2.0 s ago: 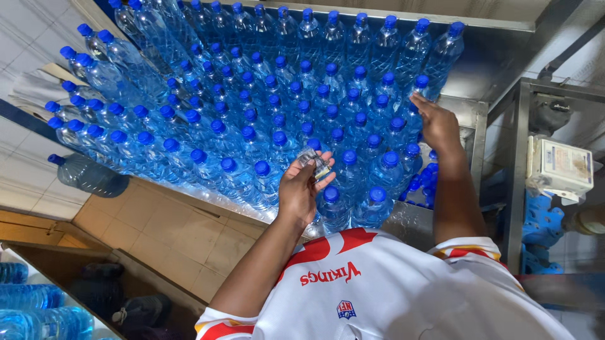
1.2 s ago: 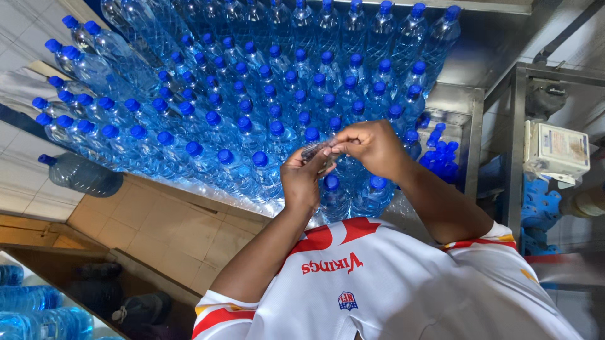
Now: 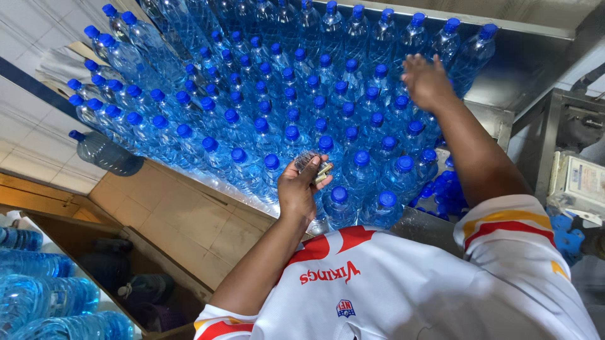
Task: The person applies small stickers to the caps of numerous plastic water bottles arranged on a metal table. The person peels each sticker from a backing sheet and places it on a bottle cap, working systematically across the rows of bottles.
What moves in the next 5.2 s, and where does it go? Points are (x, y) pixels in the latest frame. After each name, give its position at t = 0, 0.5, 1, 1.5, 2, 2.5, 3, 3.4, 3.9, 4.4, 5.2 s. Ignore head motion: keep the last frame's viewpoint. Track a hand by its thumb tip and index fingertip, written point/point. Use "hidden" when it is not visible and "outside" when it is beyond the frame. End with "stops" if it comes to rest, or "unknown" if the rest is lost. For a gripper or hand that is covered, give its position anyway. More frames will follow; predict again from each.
stack of clear plastic cap seals: (313, 165) (315, 164) (311, 165) (314, 169) (311, 168) (311, 175) (286, 197) (287, 208) (296, 207) (296, 187) (297, 190)
clear plastic cap seal: hidden hidden (326, 154) (456, 79) (448, 76) hidden hidden hidden hidden hidden hidden
clear plastic cap seal: hidden hidden hidden hidden hidden hidden hidden hidden (319, 204) (336, 199) hidden
left hand: (318, 158)/(318, 154) (323, 156)/(319, 154) (320, 159)/(319, 156) (319, 161)/(319, 157) (314, 161)/(315, 157) (314, 169)/(315, 162) (296, 202)/(298, 193) (291, 210)/(294, 205) (300, 208)/(306, 203) (294, 188)/(306, 181) (300, 189)/(303, 184)
right hand: (403, 74)/(404, 62) (335, 165)/(331, 148) (330, 149)/(326, 147) (457, 78)/(453, 75) (442, 74)/(444, 67) (443, 82)/(463, 54) (294, 212)/(306, 195) (296, 216)/(294, 211) (321, 217)/(321, 209) (345, 202)/(344, 193) (315, 210)/(325, 192)

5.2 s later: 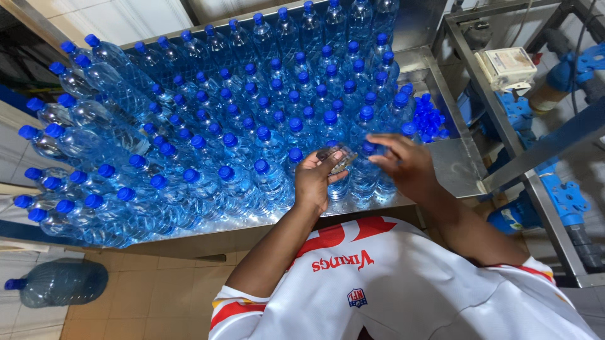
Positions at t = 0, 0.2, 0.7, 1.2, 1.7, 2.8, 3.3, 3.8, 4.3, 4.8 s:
stack of clear plastic cap seals: (336, 157) (344, 158) (350, 146) (340, 142) (339, 141) (334, 146) (331, 150) (315, 150) (310, 149) (322, 147)
clear plastic cap seal: hidden hidden (364, 138) (378, 94) (365, 114) hidden hidden hidden hidden hidden
clear plastic cap seal: hidden hidden hidden hidden hidden hidden (342, 134) (334, 114) hidden hidden
left hand: (340, 153)/(337, 150) (353, 155)/(350, 151) (357, 146)/(354, 142) (345, 136)/(341, 133) (345, 134)/(339, 131) (340, 139)/(335, 137) (338, 141)/(334, 139) (316, 142)/(315, 139) (310, 149)/(308, 141) (327, 144)/(321, 141)
right hand: (367, 158)/(366, 139) (359, 154)/(360, 146) (367, 142)/(371, 138) (380, 100)/(383, 97) (370, 111)/(369, 109) (366, 126)/(357, 105) (347, 132)/(344, 127) (340, 112)/(338, 111) (334, 135)/(322, 113) (335, 138)/(332, 133)

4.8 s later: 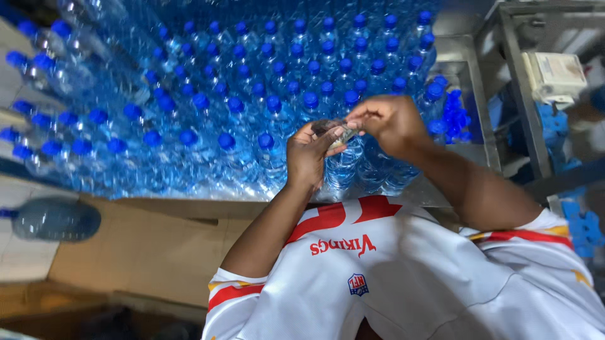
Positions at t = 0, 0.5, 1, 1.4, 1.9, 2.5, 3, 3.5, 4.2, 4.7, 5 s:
stack of clear plastic cap seals: (334, 131) (302, 145) (295, 139) (299, 129) (304, 139) (272, 135) (266, 129) (273, 132) (261, 117) (249, 110) (248, 110)
left hand: (340, 130)/(334, 125) (313, 148)/(313, 142) (299, 136)/(298, 131) (304, 126)/(303, 122) (309, 141)/(312, 132) (276, 139)/(280, 132) (271, 128)/(273, 123) (280, 136)/(283, 129) (265, 116)/(267, 112) (252, 105)/(255, 102) (251, 105)/(252, 101)
right hand: (350, 125)/(348, 118) (328, 160)/(318, 153) (348, 124)/(351, 118) (332, 144)/(340, 117) (316, 143)/(320, 137) (297, 147)/(289, 133) (296, 141)/(293, 122) (287, 139)/(287, 131) (316, 106)/(319, 101) (302, 97)/(309, 89) (263, 121)/(284, 88)

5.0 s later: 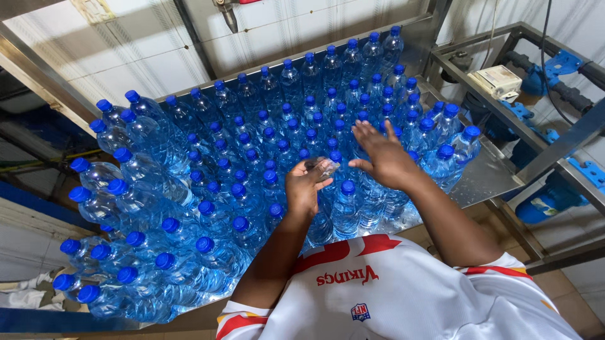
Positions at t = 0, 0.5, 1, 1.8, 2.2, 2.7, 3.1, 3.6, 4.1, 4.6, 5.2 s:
stack of clear plastic cap seals: (321, 167) (323, 170) (308, 171) (316, 175) (314, 187) (310, 196) (306, 187) (306, 191) (314, 207) (295, 218) (281, 215)
clear plastic cap seal: hidden hidden hidden hidden hidden hidden hidden hidden hidden (309, 214) (310, 201)
left hand: (326, 161)/(321, 159) (332, 169)/(328, 166) (318, 167)/(315, 164) (309, 168)/(315, 166) (319, 185)/(318, 179) (315, 193)/(317, 188) (310, 180)/(312, 176) (307, 186)/(310, 182) (322, 205)/(321, 199) (302, 216)/(302, 211) (286, 211)/(288, 207)
right hand: (348, 168)/(352, 138) (338, 166)/(337, 161) (346, 158)/(344, 153) (318, 180)/(321, 162) (321, 183)/(320, 179) (344, 193)/(336, 183) (350, 186)/(349, 178) (345, 200)/(337, 177) (330, 209)/(331, 196) (311, 213)/(311, 201) (318, 205)/(315, 199)

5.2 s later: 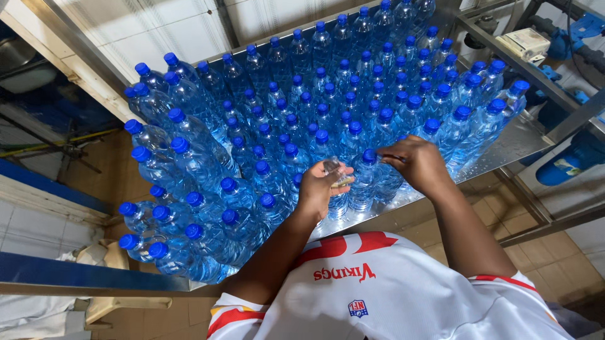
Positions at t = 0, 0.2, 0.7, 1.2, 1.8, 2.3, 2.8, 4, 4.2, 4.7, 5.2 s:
stack of clear plastic cap seals: (337, 173) (337, 170) (341, 170) (337, 169) (326, 171) (318, 170) (310, 167) (296, 174) (294, 173) (282, 173) (281, 173)
left hand: (344, 168)/(343, 166) (339, 165)/(342, 161) (342, 167)/(342, 161) (344, 166)/(341, 163) (330, 165)/(326, 162) (321, 162)/(318, 160) (313, 161)/(310, 158) (305, 170)/(303, 167) (301, 168)/(299, 165) (288, 168)/(287, 165) (287, 166)/(285, 163)
right hand: (380, 159)/(378, 154) (368, 150)/(371, 147) (359, 169)/(361, 154) (350, 163)/(351, 158) (365, 122)/(362, 116) (357, 122)/(357, 116) (342, 151)/(349, 121) (320, 178)/(312, 173) (325, 152)/(319, 147) (325, 128)/(326, 123) (318, 149)/(313, 125)

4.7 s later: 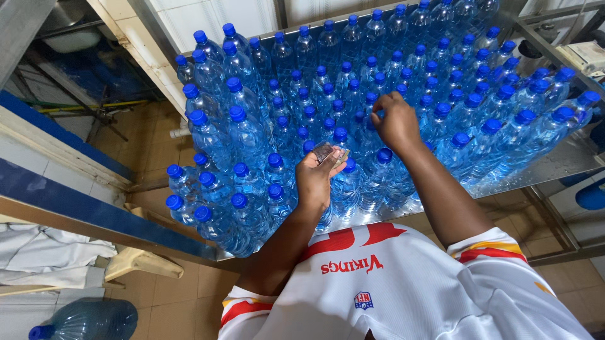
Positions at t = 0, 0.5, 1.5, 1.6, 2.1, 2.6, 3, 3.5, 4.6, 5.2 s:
stack of clear plastic cap seals: (330, 155) (329, 155) (330, 162) (328, 160) (298, 154) (289, 155) (297, 159) (295, 159) (277, 157) (291, 161)
clear plastic cap seal: hidden hidden (343, 155) (341, 152) (341, 133) hidden hidden hidden hidden hidden
left hand: (337, 150)/(336, 148) (336, 148)/(334, 145) (340, 159)/(337, 156) (337, 159)/(334, 156) (304, 148)/(306, 143) (293, 151)/(290, 147) (303, 159)/(300, 151) (299, 160)/(292, 153) (282, 159)/(275, 153) (296, 163)/(290, 157)
right hand: (373, 117)/(375, 112) (368, 136)/(365, 111) (348, 154)/(347, 147) (346, 156)/(346, 151) (349, 137)/(348, 133) (327, 149)/(329, 130) (304, 161)/(306, 154) (308, 158)/(309, 143) (313, 146)/(315, 144) (306, 163)/(302, 145)

